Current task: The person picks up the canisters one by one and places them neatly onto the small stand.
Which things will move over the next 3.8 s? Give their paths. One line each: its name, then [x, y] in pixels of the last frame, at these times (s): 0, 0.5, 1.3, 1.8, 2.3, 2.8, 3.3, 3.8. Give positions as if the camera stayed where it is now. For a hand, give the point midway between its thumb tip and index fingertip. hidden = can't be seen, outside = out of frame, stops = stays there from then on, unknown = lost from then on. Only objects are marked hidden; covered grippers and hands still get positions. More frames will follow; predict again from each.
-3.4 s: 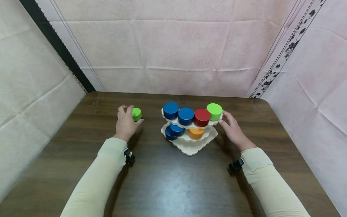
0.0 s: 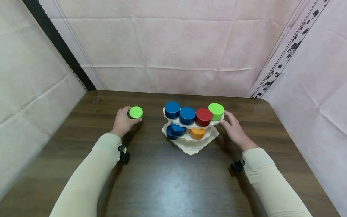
green canister: [136, 113] [140, 118] [149, 127] [157, 135] [167, 144] [177, 148] [181, 148] [185, 146]
left hand: [134, 114] [139, 120] [148, 129] [156, 138] [167, 146] [176, 149] [181, 150] [180, 147]

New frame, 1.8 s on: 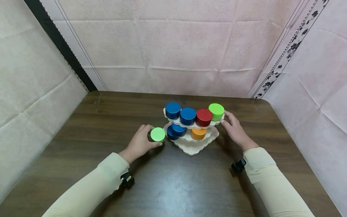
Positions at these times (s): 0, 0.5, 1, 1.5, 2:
green canister: [158, 135] [168, 144] [177, 148] [182, 148] [186, 146]
left hand: [157, 138] [167, 146] [177, 149] [181, 150] [181, 147]

